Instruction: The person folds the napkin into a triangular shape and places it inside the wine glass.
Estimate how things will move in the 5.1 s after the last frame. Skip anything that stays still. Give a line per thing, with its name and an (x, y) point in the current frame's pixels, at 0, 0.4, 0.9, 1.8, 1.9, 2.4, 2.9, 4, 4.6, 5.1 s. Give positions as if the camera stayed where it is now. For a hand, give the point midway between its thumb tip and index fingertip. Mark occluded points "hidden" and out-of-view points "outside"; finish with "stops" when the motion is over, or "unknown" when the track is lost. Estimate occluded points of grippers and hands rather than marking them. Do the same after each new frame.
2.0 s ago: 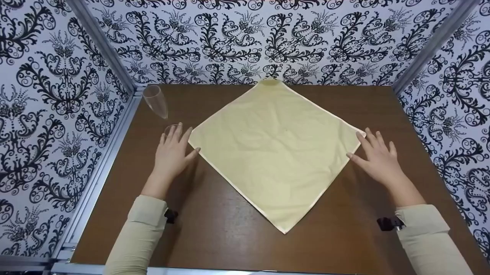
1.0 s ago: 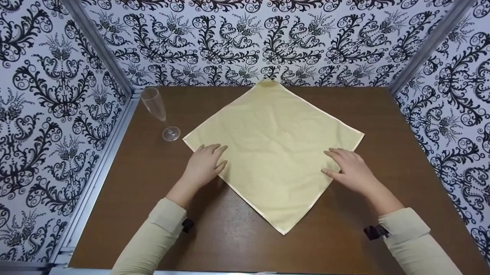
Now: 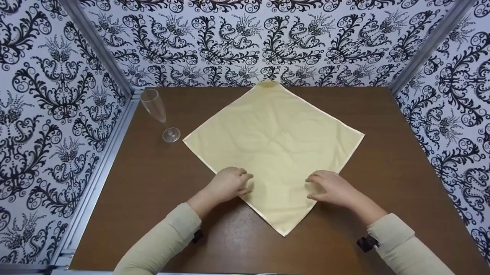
left hand: (252, 185) (251, 198) (250, 204) (253, 198) (253, 197) (253, 190) (253, 191) (249, 202) (249, 201) (247, 190)
right hand: (309, 191) (312, 199) (311, 205) (309, 198) (309, 196) (305, 188) (304, 186) (298, 198) (300, 195) (302, 186)

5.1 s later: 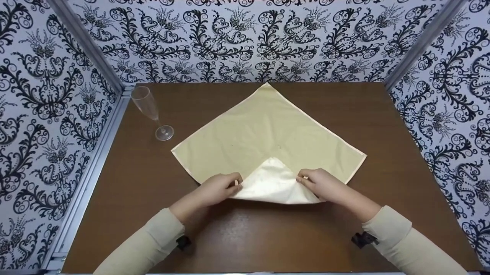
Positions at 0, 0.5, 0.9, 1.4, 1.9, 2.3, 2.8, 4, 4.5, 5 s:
pale yellow cloth napkin: (269, 152) (268, 150) (269, 146) (268, 145) (267, 144) (267, 142) (266, 139) stops
left hand: (243, 189) (244, 179) (245, 167) (246, 147) (246, 133) (246, 125) (239, 127) (191, 157) stops
right hand: (299, 184) (302, 174) (305, 162) (303, 136) (295, 126) (284, 116) (282, 107) (274, 108) (274, 107) (275, 113)

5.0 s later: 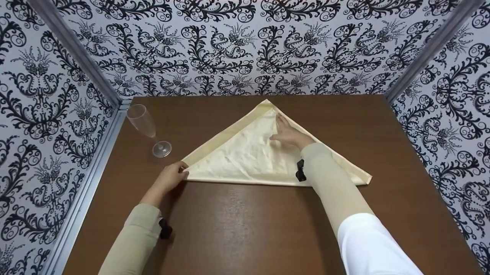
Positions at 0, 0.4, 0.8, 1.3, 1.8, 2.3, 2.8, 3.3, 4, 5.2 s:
pale yellow cloth napkin: (266, 153) (267, 157) (268, 162) (268, 163) (268, 160) stops
left hand: (189, 173) (187, 176) (188, 182) (186, 181) (183, 176) (179, 173) (179, 171) (180, 170) (181, 167) (194, 175)
right hand: (275, 129) (276, 131) (276, 133) (277, 132) (275, 126) (272, 124) (270, 123) (273, 121) (285, 133) (315, 175)

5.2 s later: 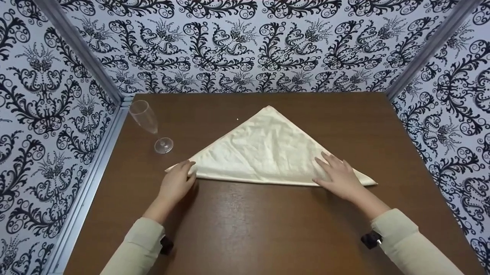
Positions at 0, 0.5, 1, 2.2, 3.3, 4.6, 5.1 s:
pale yellow cloth napkin: (269, 154) (269, 154) (269, 154) (269, 154) (280, 148) (283, 143) (285, 140)
left hand: (196, 170) (199, 179) (200, 181) (197, 182) (200, 179) (204, 176) (205, 181)
right hand: (315, 171) (326, 185) (344, 192) (350, 192) (360, 174) (360, 155) (360, 153)

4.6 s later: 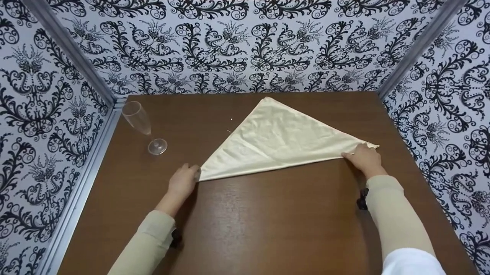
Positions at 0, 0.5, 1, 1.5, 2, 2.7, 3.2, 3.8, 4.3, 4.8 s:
left hand: (198, 176) (199, 182) (204, 184) (205, 186) (206, 190) (209, 203) (216, 208) (225, 212) (236, 215) (241, 214)
right hand: (353, 153) (352, 152) (351, 146) (327, 148) (313, 156) (315, 155) (317, 153) (319, 149) (321, 144) (304, 156)

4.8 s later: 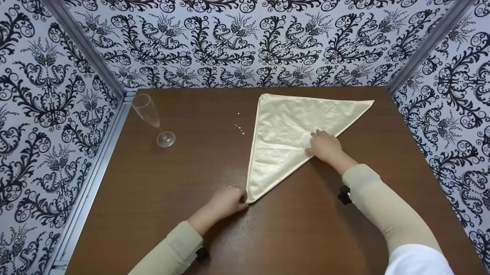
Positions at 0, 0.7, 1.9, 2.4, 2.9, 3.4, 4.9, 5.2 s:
pale yellow cloth napkin: (292, 133) (291, 134) (290, 134) (290, 134) (289, 135) (286, 138) (289, 145) (289, 148)
left hand: (247, 206) (247, 209) (255, 154) (258, 150) (257, 154) (255, 158) (267, 181) (273, 187)
right hand: (311, 150) (290, 167) (290, 168) (293, 170) (292, 166) (295, 166) (303, 164) (303, 164)

